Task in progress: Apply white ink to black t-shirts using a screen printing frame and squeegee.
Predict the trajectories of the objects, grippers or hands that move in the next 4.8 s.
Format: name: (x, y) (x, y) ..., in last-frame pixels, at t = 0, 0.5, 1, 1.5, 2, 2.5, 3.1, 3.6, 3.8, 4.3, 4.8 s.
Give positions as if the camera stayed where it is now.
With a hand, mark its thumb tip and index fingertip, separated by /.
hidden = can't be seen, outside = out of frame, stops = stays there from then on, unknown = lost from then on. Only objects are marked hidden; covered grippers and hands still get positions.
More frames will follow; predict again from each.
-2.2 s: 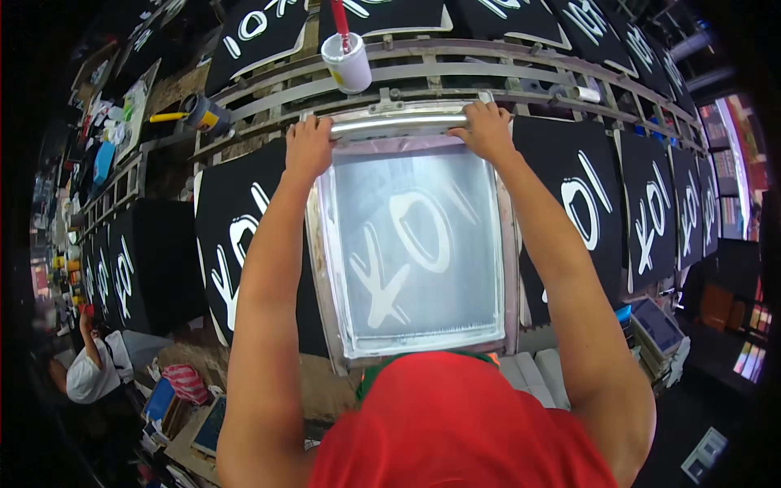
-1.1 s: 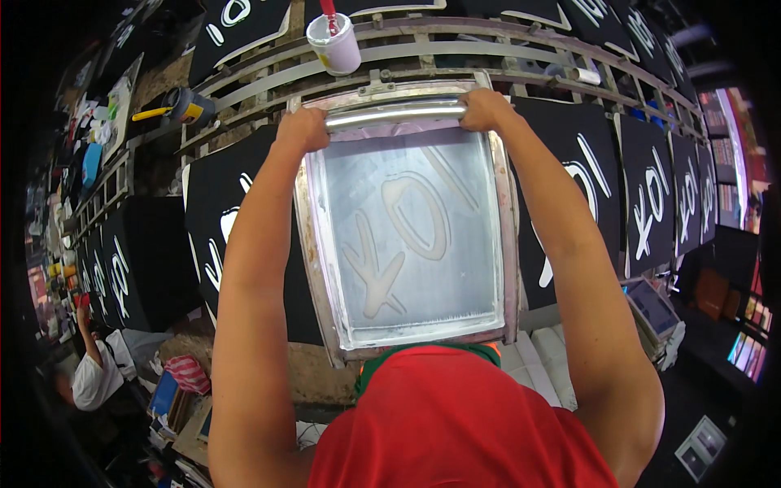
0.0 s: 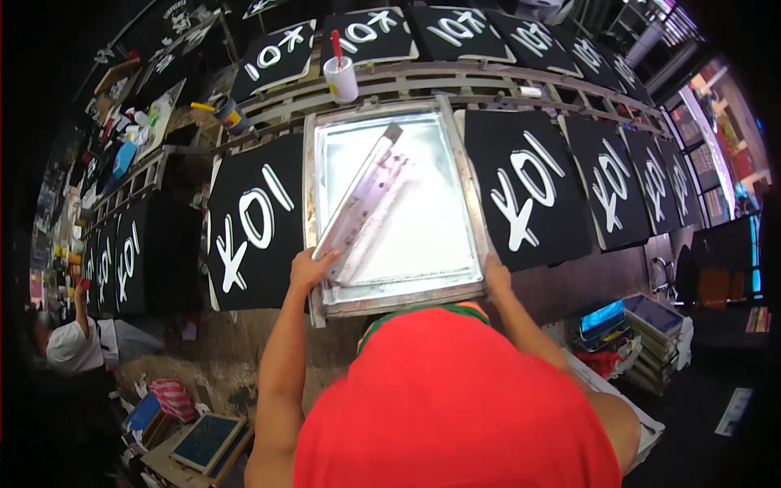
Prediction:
screen printing frame: (393, 207) (498, 192) (515, 190) (508, 190) (517, 190) stops
metal-handled squeegee: (362, 201) (473, 183) (509, 172) (513, 180) (524, 168) (513, 165) (510, 139) (541, 254) (542, 260) (536, 249) (509, 131)
left hand: (337, 252)/(323, 252) (456, 239)/(438, 242) (498, 223)/(474, 227) (504, 224)/(479, 227) (482, 173)/(484, 161) (466, 169)/(466, 159) (464, 138)/(465, 131) (496, 263)/(496, 252) (506, 268)/(498, 246) (511, 246)/(487, 244) (465, 134)/(463, 118)
right hand: (489, 249)/(489, 264) (576, 251)/(568, 264) (591, 237)/(585, 249) (586, 235)/(583, 240) (561, 166)/(552, 151) (553, 168)/(546, 161) (549, 141)/(540, 133) (580, 250)/(572, 241) (578, 255)/(574, 242) (561, 244)/(566, 233) (540, 135)/(544, 123)

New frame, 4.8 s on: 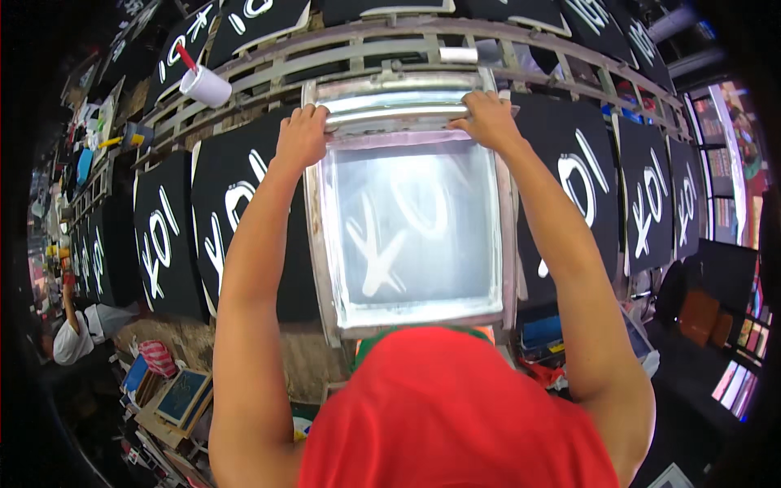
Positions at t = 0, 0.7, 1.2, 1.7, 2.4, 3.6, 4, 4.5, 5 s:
metal-handled squeegee: (397, 121) (418, 299) (400, 114) (419, 310) (414, 201) (409, 210) (399, 97) stops
left hand: (328, 134)/(324, 113) (344, 307)/(349, 292) (326, 121)/(333, 110) (345, 312)/(350, 297) (334, 210)/(339, 198) (355, 204)/(330, 196) (335, 107)/(332, 88) (335, 104)/(332, 81) (332, 107)/(332, 92)
right hand: (452, 123)/(465, 103) (488, 303)/(482, 284) (471, 111)/(465, 99) (490, 308)/(484, 292) (489, 204)/(483, 189) (461, 201)/(483, 183) (447, 102)/(465, 84) (447, 98)/(466, 74) (467, 97)/(464, 84)

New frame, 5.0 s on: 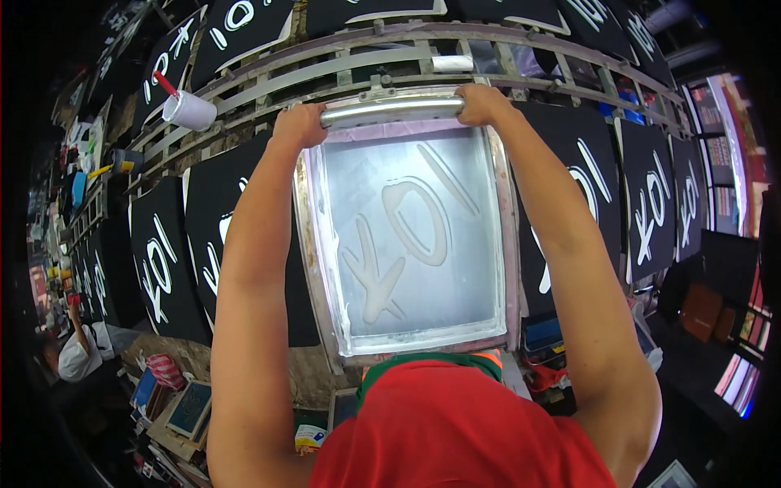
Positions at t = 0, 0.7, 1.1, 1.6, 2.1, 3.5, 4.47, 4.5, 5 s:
screen printing frame: (405, 228) (405, 228) (413, 231) (515, 219) (561, 212) (561, 191) (561, 196) (560, 197) (556, 207)
metal-handled squeegee: (392, 115) (420, 338) (375, 229) (492, 215) (561, 211) (587, 250) (584, 240) (583, 240) (563, 213)
left hand: (321, 129)/(321, 112) (351, 346)/(355, 330) (345, 299)/(328, 288) (460, 289)/(437, 279) (543, 272)/(514, 270) (557, 297)/(542, 286) (558, 294)/(543, 280) (557, 292)/(542, 280) (542, 272)/(516, 264)
right hand: (463, 112)/(459, 97) (487, 334)/(483, 322) (524, 273)/(515, 280) (593, 278)/(578, 283) (620, 255)/(608, 260) (637, 259)/(630, 272) (640, 259)/(636, 270) (640, 259)/(635, 269) (627, 256)/(620, 265)

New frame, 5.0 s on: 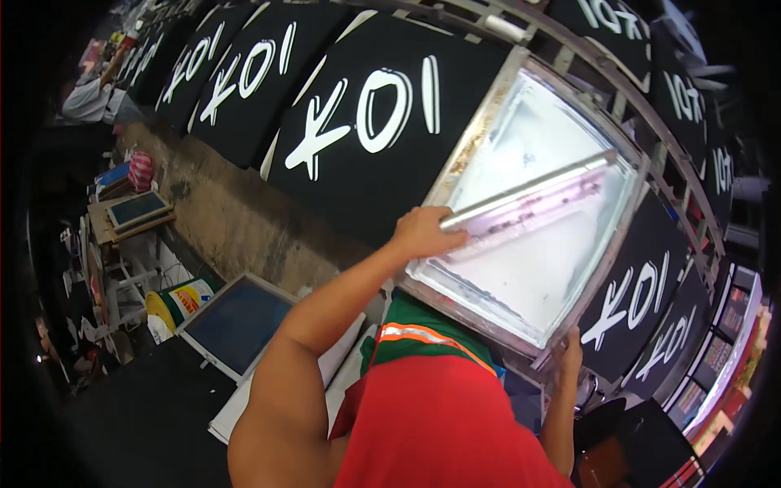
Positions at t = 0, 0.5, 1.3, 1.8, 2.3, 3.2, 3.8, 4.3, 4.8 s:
metal-handled squeegee: (527, 198) (522, 188) (526, 192) (537, 207) (559, 182) (480, 307) (555, 179) (493, 295) (492, 284)
left hand: (467, 237)/(449, 218) (467, 225)/(450, 203) (469, 230)/(454, 208) (468, 229)/(451, 210) (499, 145)/(516, 132) (412, 273)/(434, 258) (492, 134)/(502, 130) (439, 273)/(447, 241) (462, 261)/(440, 233)
right hand: (576, 326)/(563, 333) (576, 313)/(564, 328) (576, 312)/(565, 326) (611, 292)/(626, 285) (604, 227)/(603, 211) (528, 342)/(533, 321) (602, 225)/(601, 207) (530, 329)/(551, 307) (525, 306)/(546, 296)

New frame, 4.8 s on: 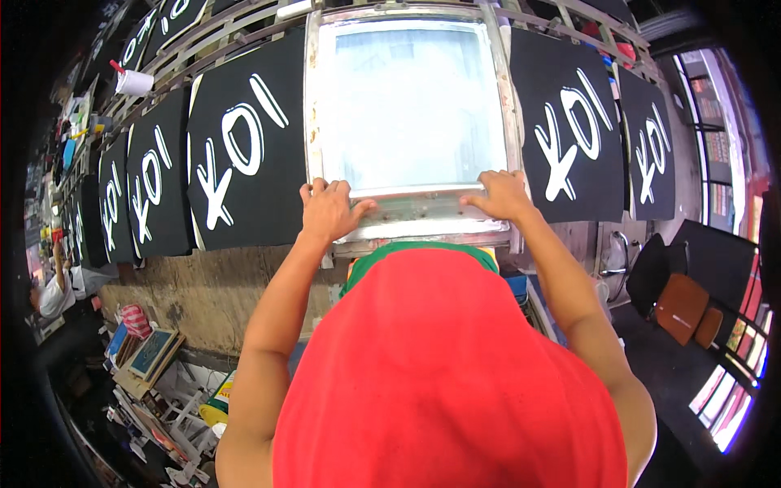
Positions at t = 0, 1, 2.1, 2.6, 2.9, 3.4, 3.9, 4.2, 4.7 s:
metal-handled squeegee: (417, 203) (401, 41) (401, 40) (416, 202) (407, 41) (413, 174) (424, 198) (425, 196) (410, 86)
left hand: (372, 201)/(343, 192) (331, 48)/(334, 40) (328, 44)/(337, 34) (334, 213)/(340, 198) (333, 46)/(340, 38) (331, 182)/(337, 173) (367, 211)/(351, 192) (381, 199)/(353, 190) (355, 86)/(331, 74)
right hand: (464, 201)/(483, 181) (471, 44)/(467, 38) (473, 41)/(464, 33) (493, 207)/(486, 191) (476, 43)/(469, 35) (490, 180)/(482, 163) (485, 203)/(491, 176) (472, 195)/(493, 176) (462, 82)/(482, 70)

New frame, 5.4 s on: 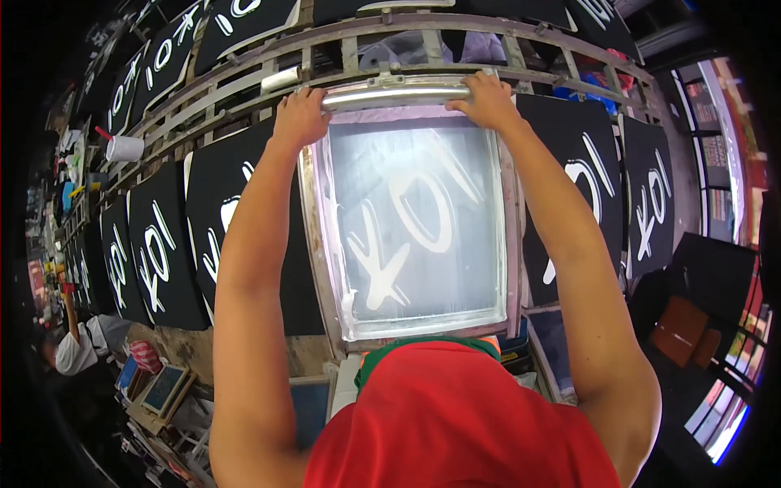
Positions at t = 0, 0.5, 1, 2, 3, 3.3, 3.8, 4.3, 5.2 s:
screen printing frame: (412, 213) (412, 213) (412, 213) (432, 222) (577, 215) (577, 214) (579, 216) (571, 206) (588, 208)
metal-handled squeegee: (395, 98) (397, 99) (409, 206) (376, 208) (531, 189) (528, 180) (547, 182) (551, 193) (587, 187)
left hand: (326, 112)/(323, 87) (326, 115)/(326, 90) (330, 214)/(334, 201) (348, 277)/(339, 272) (512, 249)/(496, 240) (508, 241)/(489, 233) (521, 245)/(504, 239) (532, 253)/(503, 249) (547, 195)/(543, 182)
right hand: (447, 104)/(463, 77) (457, 107)/(462, 78) (485, 206)/(483, 193) (523, 276)/(513, 283) (621, 256)/(604, 262) (623, 255)/(605, 261) (624, 253)/(613, 255) (615, 255)/(611, 254) (625, 190)/(616, 173)

